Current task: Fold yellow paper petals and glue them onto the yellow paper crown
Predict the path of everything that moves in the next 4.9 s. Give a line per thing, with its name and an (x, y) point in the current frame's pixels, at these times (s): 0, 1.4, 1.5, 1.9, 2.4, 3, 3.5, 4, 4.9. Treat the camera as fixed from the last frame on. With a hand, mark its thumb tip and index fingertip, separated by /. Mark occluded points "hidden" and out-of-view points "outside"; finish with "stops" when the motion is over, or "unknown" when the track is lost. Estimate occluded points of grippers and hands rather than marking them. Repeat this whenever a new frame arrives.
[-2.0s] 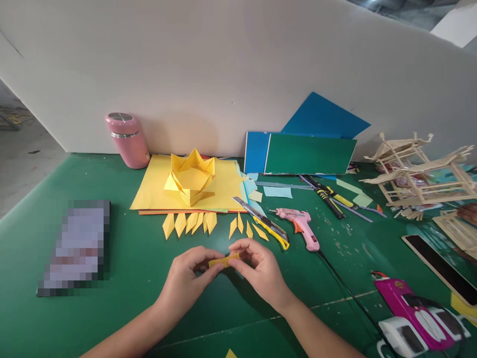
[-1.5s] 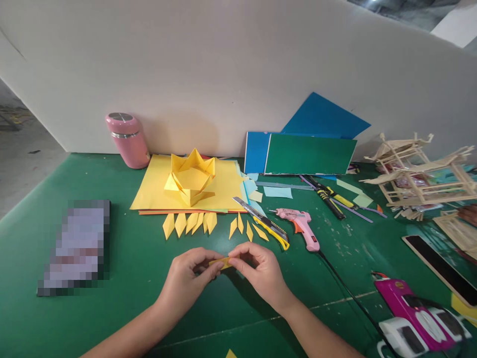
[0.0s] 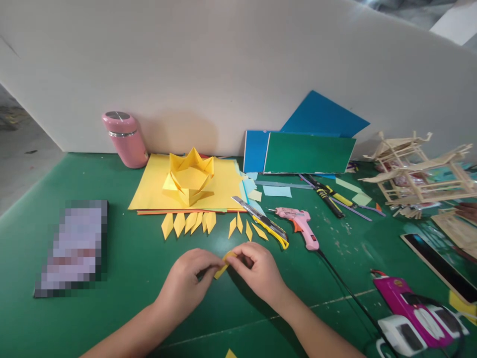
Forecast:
left hand: (215, 263)/(226, 271) (216, 264)/(227, 270) (214, 265)/(226, 269) (217, 261)/(226, 268) (217, 262)/(225, 271) (220, 268)/(230, 254) (221, 261)/(224, 250) (211, 258)/(224, 261) (214, 263)/(226, 260)
right hand: (228, 254)/(231, 265) (226, 268)/(221, 273) (226, 270)/(221, 275) (234, 250)/(229, 255) (222, 285)/(219, 288) (231, 257)/(227, 262) (236, 254)/(226, 260) (232, 259)/(225, 264) (225, 264)/(230, 273)

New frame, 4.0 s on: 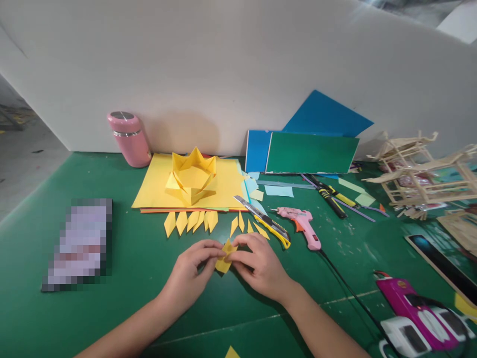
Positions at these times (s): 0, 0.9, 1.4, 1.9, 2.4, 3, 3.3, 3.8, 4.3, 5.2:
small folded yellow paper petal: (225, 258) (224, 256) (224, 256) (224, 256) (226, 260) (224, 259) (225, 259) (225, 259) (227, 263) (235, 272)
left hand: (213, 255)/(226, 259) (216, 261)/(227, 258) (215, 262)/(227, 256) (214, 262)/(226, 255) (221, 278)/(227, 274) (213, 285)/(220, 270) (211, 286)/(220, 271) (210, 289)/(219, 272) (210, 289)/(223, 271) (212, 289)/(228, 270)
right hand: (233, 257)/(226, 262) (226, 262)/(231, 270) (226, 265)/(226, 267) (228, 269)/(222, 273) (228, 267)/(224, 272) (229, 268)/(223, 272) (228, 268)/(223, 272) (228, 273)/(225, 276) (234, 257)/(220, 249) (235, 252)/(230, 259)

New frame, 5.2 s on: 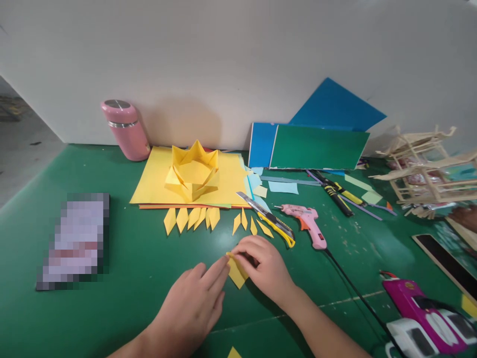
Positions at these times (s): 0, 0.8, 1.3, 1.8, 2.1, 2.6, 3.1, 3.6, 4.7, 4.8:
left hand: (214, 288)/(230, 268) (216, 287)/(231, 269) (218, 286)/(230, 269) (224, 281)/(230, 269) (220, 281)/(229, 271) stops
right hand: (238, 251)/(232, 258) (239, 255)/(231, 263) (241, 256)/(231, 263) (245, 258)/(231, 260) (246, 254)/(237, 260) (237, 254)/(240, 261) (238, 255)/(235, 261) (236, 261)/(233, 268) stops

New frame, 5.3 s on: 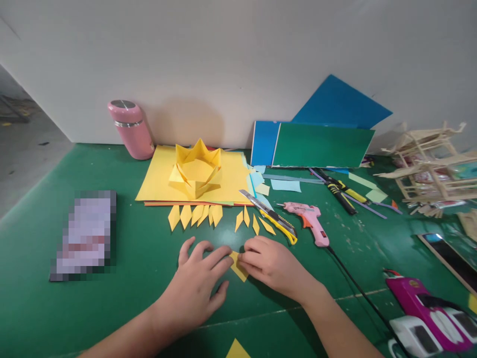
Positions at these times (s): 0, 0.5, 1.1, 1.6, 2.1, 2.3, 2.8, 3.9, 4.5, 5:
small folded yellow paper petal: (238, 266) (236, 258) (237, 255) (233, 256) (232, 255) (232, 255) (232, 253) (234, 256) (234, 258) (236, 260)
left hand: (222, 275)/(235, 267) (224, 275)/(234, 272) (211, 271)/(235, 267) (212, 271)/(232, 274) (210, 274)/(232, 277) (208, 275)/(233, 276) (210, 274)/(233, 277) (208, 274)/(229, 278) (213, 283)/(241, 280) (211, 294)/(244, 280)
right hand: (240, 261)/(246, 268) (242, 253)/(235, 249) (235, 267)/(231, 255) (237, 261)/(235, 268) (234, 259)/(236, 266) (234, 259)/(236, 264) (233, 260)/(236, 263) (248, 249)/(242, 255) (247, 245)/(240, 247) (245, 246)/(240, 249)

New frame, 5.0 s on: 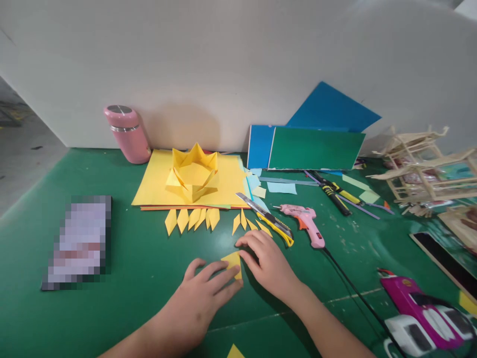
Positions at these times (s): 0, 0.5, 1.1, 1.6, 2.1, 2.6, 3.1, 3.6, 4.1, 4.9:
left hand: (209, 299)/(242, 284) (208, 298)/(241, 279) (211, 293)/(243, 277) (212, 292)/(242, 278) (219, 291)/(242, 278) (221, 289)/(241, 279) (221, 290)/(240, 279) (216, 277)/(233, 274) (212, 277)/(232, 273) (206, 277)/(233, 270)
right hand: (243, 249)/(238, 252) (242, 251)/(237, 260) (238, 255)/(235, 265) (237, 257)/(232, 265) (236, 257)/(234, 265) (238, 258)/(234, 266) (244, 262)/(232, 263) (238, 271)/(226, 258) (243, 258)/(236, 264) (234, 276)/(233, 276)

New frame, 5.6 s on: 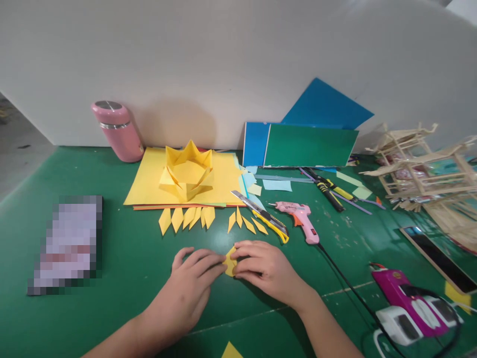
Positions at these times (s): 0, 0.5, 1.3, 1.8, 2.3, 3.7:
small folded yellow paper petal: (230, 263) (223, 270) (223, 270) (222, 268) (222, 267) (221, 265)
left hand: (204, 276)/(230, 270) (214, 269)/(218, 275) (215, 268)/(217, 270) (215, 268)/(217, 273) (214, 269)/(219, 274) (215, 272)/(218, 275)
right hand: (234, 272)/(234, 278) (229, 280)/(228, 286) (228, 282)/(225, 288) (225, 276)/(224, 284) (226, 269)/(229, 278) (225, 271)/(228, 277)

